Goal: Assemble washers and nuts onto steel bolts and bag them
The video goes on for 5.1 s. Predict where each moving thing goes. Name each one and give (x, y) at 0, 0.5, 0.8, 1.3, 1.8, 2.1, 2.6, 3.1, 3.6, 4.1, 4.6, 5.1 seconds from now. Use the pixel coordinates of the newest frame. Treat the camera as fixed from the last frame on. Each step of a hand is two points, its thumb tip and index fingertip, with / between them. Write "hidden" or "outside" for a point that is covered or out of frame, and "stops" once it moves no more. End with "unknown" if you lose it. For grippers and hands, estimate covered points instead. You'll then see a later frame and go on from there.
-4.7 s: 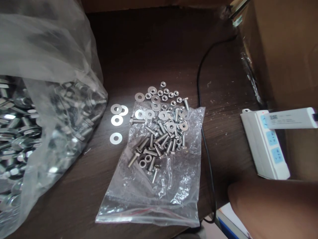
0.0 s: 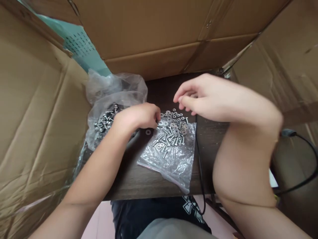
steel bolt: hidden hidden hidden hidden hidden hidden (159, 92) (157, 87) (156, 89) (158, 111) (161, 116) (160, 114)
flat steel washer: hidden hidden hidden hidden hidden (163, 96) (161, 93) (159, 88) (158, 88) (159, 111) hidden hidden
left hand: (152, 126)/(157, 121) (156, 126)/(158, 125) (158, 123)/(159, 122) (158, 120)/(158, 120) (162, 108)/(162, 110) (162, 101)/(162, 102) (160, 95)/(160, 95) (159, 91)/(157, 82) (157, 91)/(159, 89) (160, 113)/(161, 110) (161, 118)/(164, 115) (160, 116)/(164, 110)

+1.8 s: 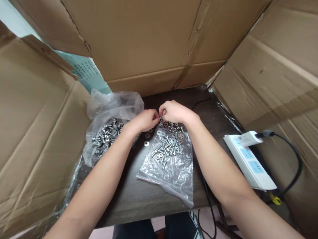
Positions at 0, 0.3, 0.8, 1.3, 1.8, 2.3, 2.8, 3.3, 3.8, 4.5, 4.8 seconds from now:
steel bolt: hidden hidden (155, 105) (153, 102) (153, 103) (155, 122) (159, 127) stops
flat steel washer: hidden (159, 108) (157, 106) (155, 101) (154, 102) (156, 122) hidden hidden hidden hidden hidden
left hand: (159, 119)/(159, 121) (159, 113)/(158, 114) (157, 107)/(156, 108) (155, 104)/(153, 97) (154, 104)/(156, 103) (157, 124)/(158, 121) (158, 129)/(161, 125) (158, 127)/(161, 121) (158, 128)/(158, 115) stops
right hand: (167, 118)/(161, 119) (164, 109)/(159, 109) (161, 105)/(156, 106) (157, 103)/(152, 101) (167, 111)/(161, 110) (164, 121)/(160, 121) (164, 124)/(161, 125) (163, 125)/(159, 125) (162, 126)/(159, 127) stops

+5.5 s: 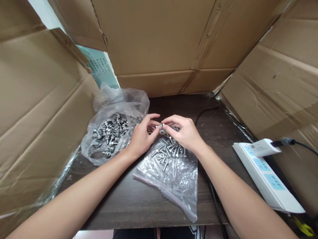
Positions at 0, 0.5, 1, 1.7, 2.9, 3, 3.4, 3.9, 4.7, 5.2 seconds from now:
left hand: (161, 127)/(160, 118) (163, 127)/(161, 125) (163, 127)/(163, 126) stops
right hand: (164, 126)/(161, 126) (165, 125)/(161, 124) (164, 124)/(162, 125) (167, 123)/(170, 131) (167, 124)/(170, 131) (168, 121)/(171, 132) (167, 122)/(171, 131) (167, 123)/(170, 132) (168, 125)/(169, 129) (167, 124)/(167, 126)

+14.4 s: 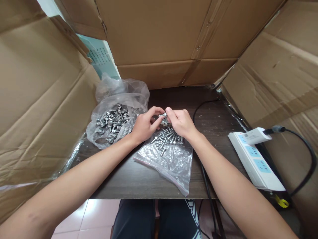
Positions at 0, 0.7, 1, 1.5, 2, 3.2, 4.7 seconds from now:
right hand: (166, 110)/(170, 122) (166, 110)/(170, 121) (165, 110)/(170, 121) (165, 113)/(170, 120) (167, 114)/(168, 116) (163, 116)/(164, 112) (165, 115)/(163, 110)

